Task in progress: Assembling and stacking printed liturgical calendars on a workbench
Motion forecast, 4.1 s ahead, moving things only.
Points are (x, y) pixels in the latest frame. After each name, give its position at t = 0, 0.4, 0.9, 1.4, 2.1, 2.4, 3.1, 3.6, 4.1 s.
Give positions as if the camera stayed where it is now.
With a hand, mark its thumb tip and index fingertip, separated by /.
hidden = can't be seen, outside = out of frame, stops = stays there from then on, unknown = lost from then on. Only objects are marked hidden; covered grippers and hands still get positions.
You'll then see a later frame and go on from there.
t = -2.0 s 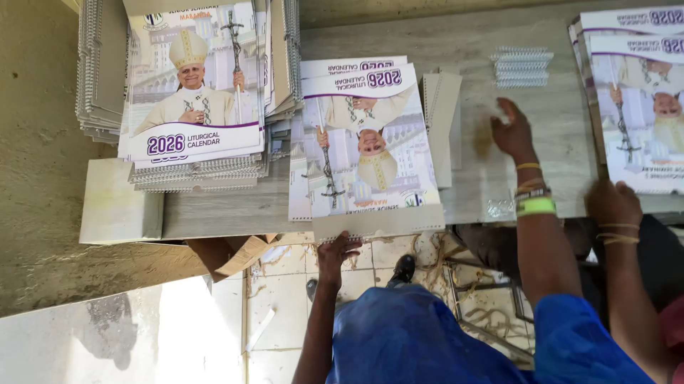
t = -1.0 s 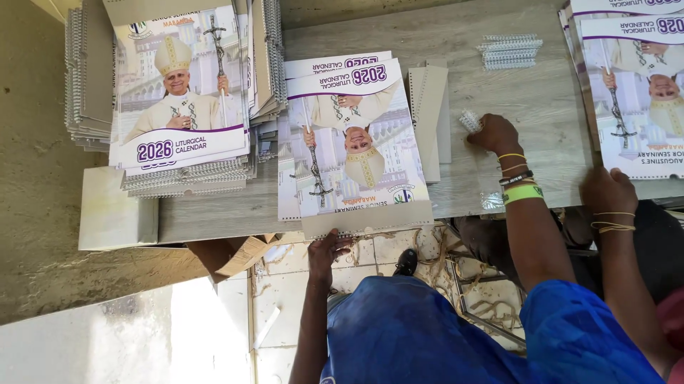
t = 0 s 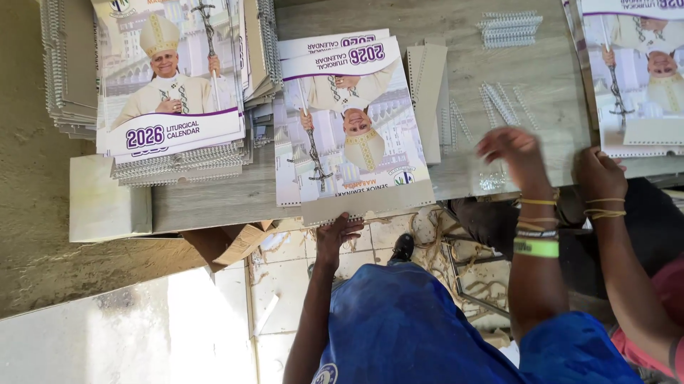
2026 liturgical calendar with cardboard strip: (355, 132) (354, 136) (340, 135) (337, 140) (344, 140) (342, 142) (339, 146) (344, 141) (338, 144)
white binding wire: (526, 108) (526, 108) (526, 108) (524, 100) (368, 236) (359, 237) (359, 235) (370, 225) (369, 228)
left hand: (347, 213)/(356, 223) (344, 215)/(351, 222) (344, 211)/(352, 215) (342, 218)/(349, 226) (349, 210)/(361, 216) (352, 211)/(365, 215) (363, 222)/(357, 228) (361, 220)/(360, 217) (353, 221)/(358, 224)
right hand: (496, 133)/(487, 139) (395, 227)/(377, 225) (417, 216)/(395, 215) (524, 100)/(544, 98) (379, 230)/(366, 226) (368, 231)/(364, 228) (354, 233)/(378, 258) (398, 212)/(397, 216) (389, 212)/(380, 226)

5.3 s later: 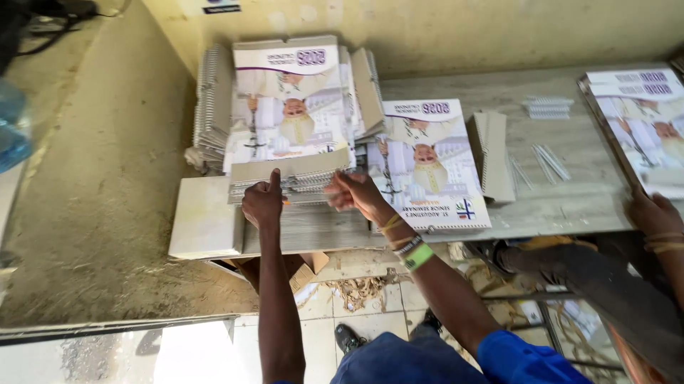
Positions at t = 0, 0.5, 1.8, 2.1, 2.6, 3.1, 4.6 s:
2026 liturgical calendar: (426, 163) (427, 168) (460, 184) (484, 173) (474, 149) (445, 191) (443, 215)
left hand: (279, 171)/(278, 197) (443, 237)/(445, 222) (445, 229)/(432, 196) (420, 177)/(411, 196) (398, 212)/(394, 226) (398, 243)/(400, 252) (390, 264)/(394, 271)
right hand: (336, 169)/(332, 181) (439, 270)/(432, 279) (495, 194)/(494, 193) (540, 192)/(529, 187) (522, 191)/(521, 204) (507, 195)/(503, 185) (481, 201)/(486, 184)

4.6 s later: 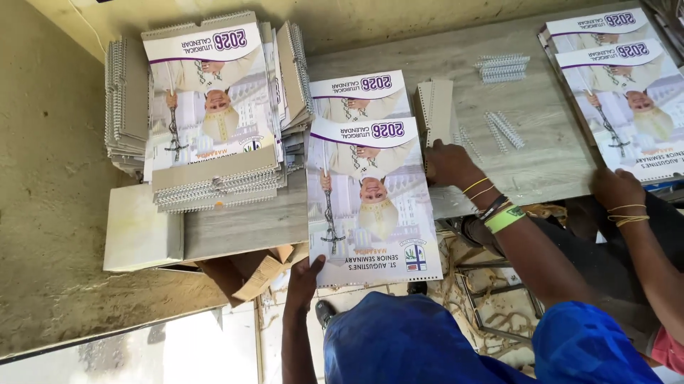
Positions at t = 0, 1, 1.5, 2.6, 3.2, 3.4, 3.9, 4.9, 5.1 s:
2026 liturgical calendar: (371, 199) (393, 175) (385, 165) (384, 164) (384, 163) (384, 164) (382, 166) (388, 158) (389, 159)
punched grey cardboard strip: (440, 119) (400, 198) (402, 227) (401, 226) (400, 224) (400, 224) (399, 226) (404, 220) (403, 221)
white binding wire: hidden hidden hidden hidden hidden (483, 128) (511, 150) (359, 247) (359, 247)
left hand: (325, 253)/(331, 259) (355, 234)/(359, 241) (343, 235)/(351, 239) (344, 242)/(351, 242) (344, 241)/(351, 241) (345, 240)/(353, 241) (344, 241)/(352, 243) (347, 234)/(354, 234) (347, 234)/(355, 235)
right hand: (427, 176)/(432, 157) (468, 202)/(454, 194) (460, 225)/(457, 221) (474, 140)/(479, 142) (474, 145)/(478, 146) (486, 138)/(488, 134) (511, 148)/(508, 143) (371, 243)/(359, 238) (364, 242)/(359, 240)

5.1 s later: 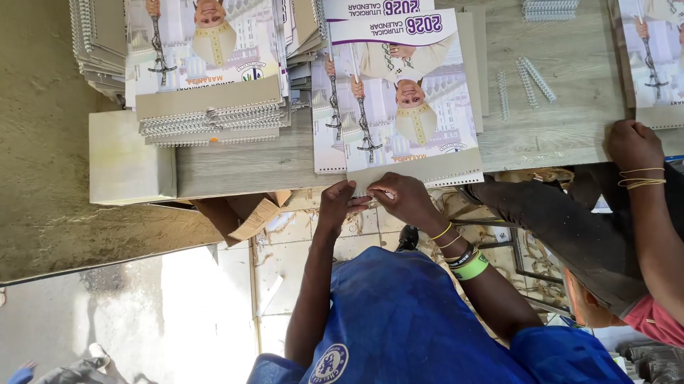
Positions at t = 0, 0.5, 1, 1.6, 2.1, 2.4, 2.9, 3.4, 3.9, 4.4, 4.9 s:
2026 liturgical calendar: (407, 101) (407, 101) (406, 102) (403, 101) (378, 103) (374, 107) (371, 107) (378, 104) (377, 104) (379, 103) (382, 101)
punched grey cardboard strip: (415, 172) (414, 173) (413, 177) (413, 176) (383, 177) (378, 180) (375, 182) (378, 181) stops
white binding wire: (366, 196) (370, 195) (374, 194) (376, 193) (351, 192) (347, 194) (343, 197) (347, 194) (342, 192) stops
white binding wire: (503, 95) (503, 95) (503, 95) (503, 95) (503, 95) (512, 98) (523, 101) (534, 105) (406, 195) (403, 193) (412, 189)
left hand: (353, 182)/(361, 183) (362, 193)/(361, 181) (359, 191)/(359, 181) (358, 186)/(356, 186) (363, 187)/(367, 195) (354, 193)/(357, 196) (356, 191)/(360, 197) (358, 189)/(363, 196) (377, 182)/(380, 189) (382, 181)/(385, 187) (396, 188)/(391, 195)
right hand: (372, 192)/(367, 189) (365, 191)/(370, 189) (387, 187)/(385, 196) (401, 175)/(400, 200) (520, 108)/(507, 109) (507, 91)/(519, 96) (525, 103)/(526, 117) (530, 104)/(534, 101) (400, 194)/(395, 190) (397, 190)/(397, 189) (410, 182)/(404, 189)

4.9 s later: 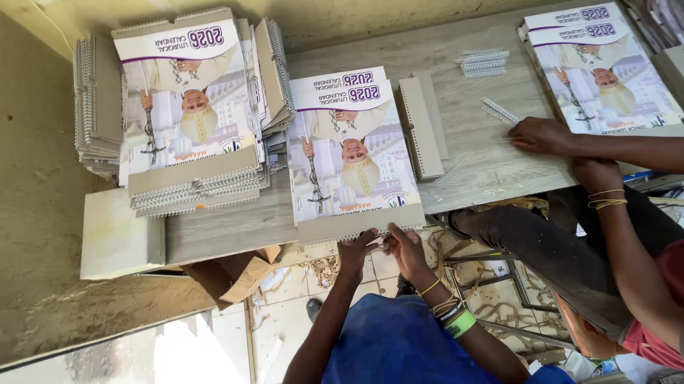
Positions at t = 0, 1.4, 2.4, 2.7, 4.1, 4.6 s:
2026 liturgical calendar: (355, 156) (349, 156) (182, 96) (189, 110) (193, 117) (193, 117)
2026 liturgical calendar: hidden hidden (349, 144) (349, 144) (339, 150) (352, 176)
punched grey cardboard strip: (361, 224) (358, 223) (195, 168) (201, 172) stops
white binding wire: (330, 239) (329, 239) (163, 188) (172, 190) hidden hidden
white binding wire: (391, 231) (385, 229) (223, 173) (226, 179) hidden hidden
left hand: (378, 232)/(374, 240) (368, 227)/(370, 234) (151, 173)/(151, 184) (157, 179)/(154, 204) (350, 172)/(358, 161) (378, 243)/(385, 233)
right hand: (391, 226)/(387, 232) (406, 209)/(404, 228) (235, 152)/(235, 175) (237, 163)/(241, 176) (429, 189)/(422, 185) (428, 179)/(422, 169)

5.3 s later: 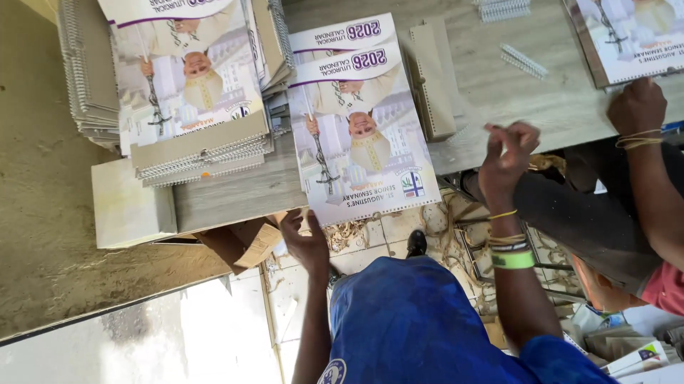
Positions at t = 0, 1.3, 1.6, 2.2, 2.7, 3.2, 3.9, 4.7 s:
2026 liturgical calendar: (362, 132) (363, 122) (363, 120) (364, 119) (365, 114) stops
punched grey cardboard strip: (436, 81) (385, 192) (384, 189) (383, 187) (385, 182) stops
white binding wire: hidden (463, 128) (463, 128) (468, 126) (414, 164) (355, 206) stops
left hand: (309, 211)/(295, 211) (323, 203)/(336, 205) (322, 201)/(336, 205) (323, 202)/(335, 207) (329, 196)/(341, 203) (329, 196)/(341, 199) (343, 204)/(343, 198) (335, 198)/(337, 207)
right hand: (501, 128)/(488, 126) (449, 176)/(448, 170) (447, 174)/(446, 168) (466, 135)/(461, 131) (393, 179)/(381, 197) (351, 210)/(352, 209) (364, 199)/(369, 205) (381, 180)/(384, 205)

